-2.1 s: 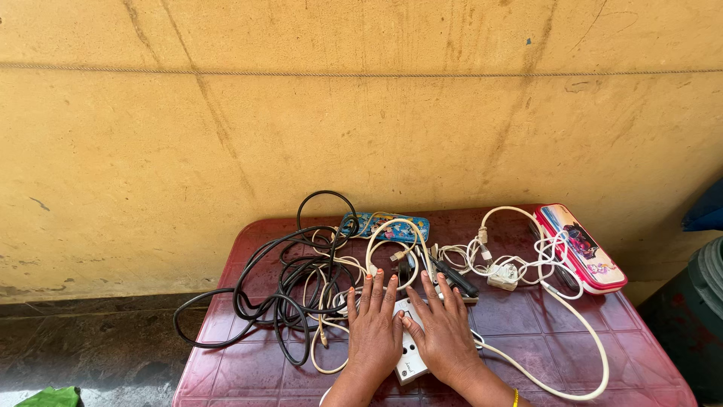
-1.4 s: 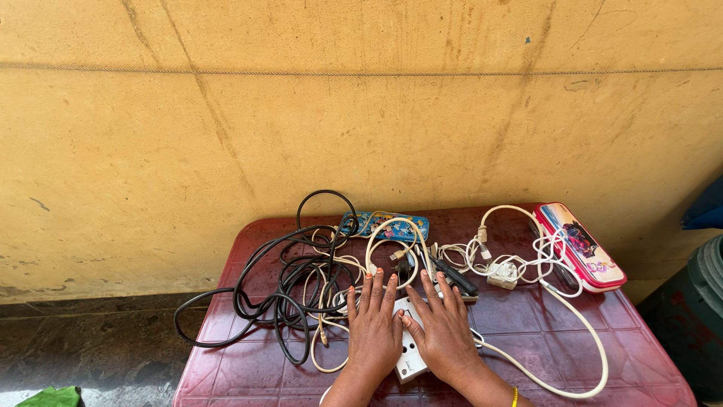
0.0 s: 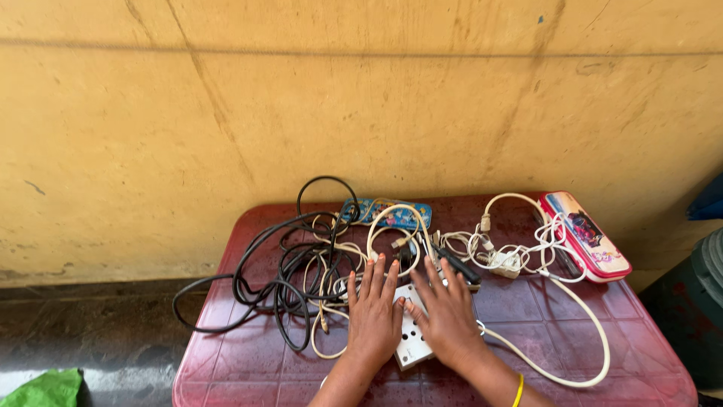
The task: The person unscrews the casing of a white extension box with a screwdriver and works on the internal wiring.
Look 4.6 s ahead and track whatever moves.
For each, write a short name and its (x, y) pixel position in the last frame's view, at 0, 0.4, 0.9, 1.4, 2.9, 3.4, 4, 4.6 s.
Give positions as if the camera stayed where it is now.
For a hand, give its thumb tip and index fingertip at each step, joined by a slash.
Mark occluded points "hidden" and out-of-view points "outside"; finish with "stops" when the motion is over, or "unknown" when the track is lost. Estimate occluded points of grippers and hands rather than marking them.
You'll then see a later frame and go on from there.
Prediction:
white extension box: (410, 328) (410, 328) (410, 328) (412, 327) (418, 283) (390, 278) (387, 270) (384, 266)
black-handled screwdriver: (448, 259) (446, 258) (469, 259) (440, 290) (455, 303) (449, 280) stops
left hand: (399, 299)/(393, 264) (387, 292)/(384, 255) (381, 294)/(381, 275) (390, 319)/(379, 333) (418, 321)/(387, 289) (390, 296)/(372, 274) (380, 275)/(376, 271) (369, 276)/(357, 238)
right hand: (407, 303)/(415, 269) (459, 277)/(464, 257) (487, 266)/(482, 267) (426, 301)/(433, 300) (452, 279)/(446, 281) (451, 300)/(452, 265) (459, 290)/(461, 273) (455, 292)/(457, 277)

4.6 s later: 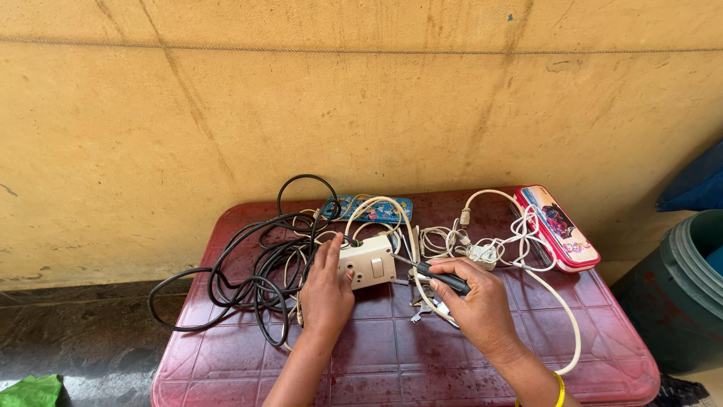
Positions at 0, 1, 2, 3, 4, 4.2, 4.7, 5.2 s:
black-handled screwdriver: (432, 272) (425, 273) (429, 266) (425, 264) (432, 263) (441, 258) (433, 264) (434, 264)
left hand: (350, 272)/(338, 235) (350, 267)/(344, 252) (351, 265)/(343, 251) (355, 268)/(344, 253) (363, 287)/(350, 252) stops
right hand: (433, 284)/(434, 270) (427, 284)/(428, 271) (438, 270)/(434, 265) (429, 271)/(449, 254) (438, 269)/(456, 272) (449, 264)/(460, 256) (436, 265)/(436, 259) (442, 266)/(446, 265)

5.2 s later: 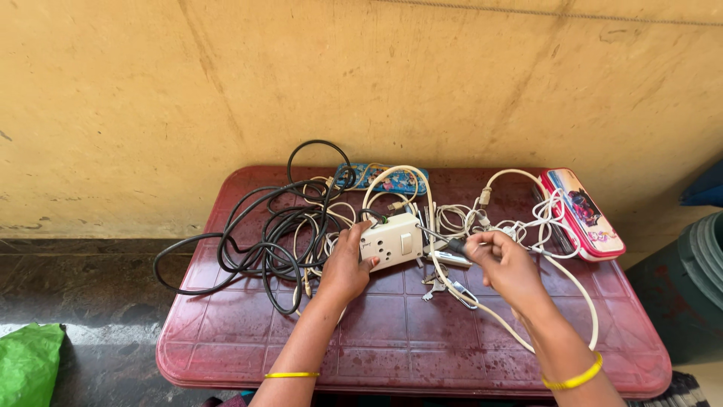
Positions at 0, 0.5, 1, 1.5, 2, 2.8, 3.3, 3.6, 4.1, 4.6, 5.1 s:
right hand: (464, 246)/(467, 245) (469, 248)/(465, 253) (463, 262)/(460, 237) (459, 259)/(452, 246) (472, 242)/(473, 250) (469, 250)/(472, 251) (471, 249)/(481, 244) (454, 265)/(462, 243) (476, 249)/(467, 239) (458, 259)/(455, 240) (458, 261)/(455, 238)

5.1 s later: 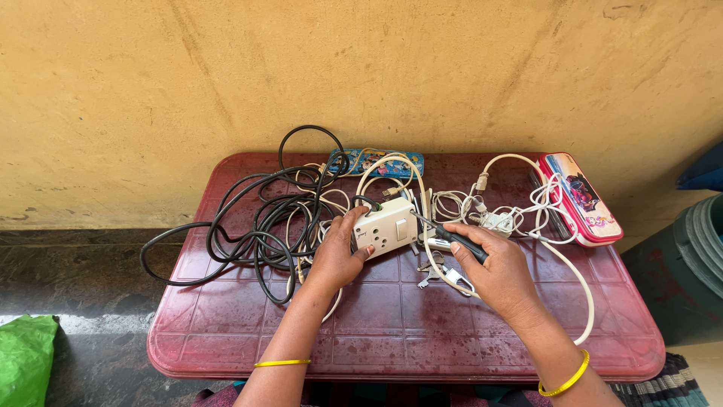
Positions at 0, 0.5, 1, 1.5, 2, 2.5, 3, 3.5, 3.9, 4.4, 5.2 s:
right hand: (453, 247)/(449, 225) (452, 248)/(449, 225) (442, 251)/(439, 228) (479, 229)/(463, 231) (448, 256)/(437, 231) (448, 252)/(450, 228) (451, 258)/(458, 235) (455, 241)/(466, 230) (453, 253)/(459, 234) (459, 243)/(466, 227) (461, 238)/(455, 227)

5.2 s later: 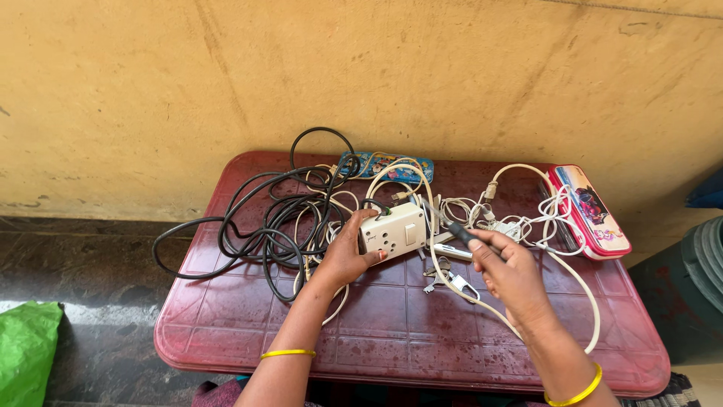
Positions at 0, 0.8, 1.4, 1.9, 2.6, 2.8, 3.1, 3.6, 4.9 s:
black-handled screwdriver: (461, 233) (409, 266) (407, 268) (410, 268) (405, 259) stops
right hand: (474, 247)/(468, 235) (412, 281)/(413, 260) (410, 283)/(412, 259) (422, 274)/(416, 269) (427, 284)/(409, 264) (423, 286)/(407, 262) (426, 286)/(411, 262) (423, 285)/(408, 259) (410, 279)/(429, 272)

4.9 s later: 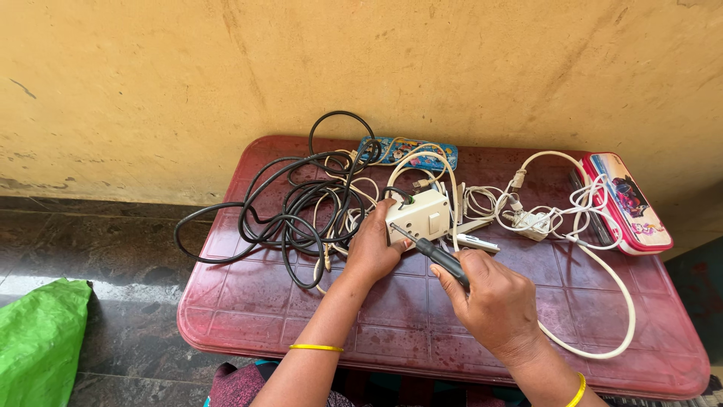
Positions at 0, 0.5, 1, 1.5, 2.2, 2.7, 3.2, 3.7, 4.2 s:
black-handled screwdriver: (432, 251) (438, 241) (436, 251) (449, 245) (430, 255) (424, 258) (431, 250) stops
right hand: (435, 270)/(456, 263) (472, 246)/(456, 243) (446, 267)/(450, 248) (464, 251)/(455, 240) (432, 272)/(435, 247) (424, 274)/(430, 253) (443, 254)/(436, 247) (442, 268)/(432, 242) (434, 261)/(436, 245)

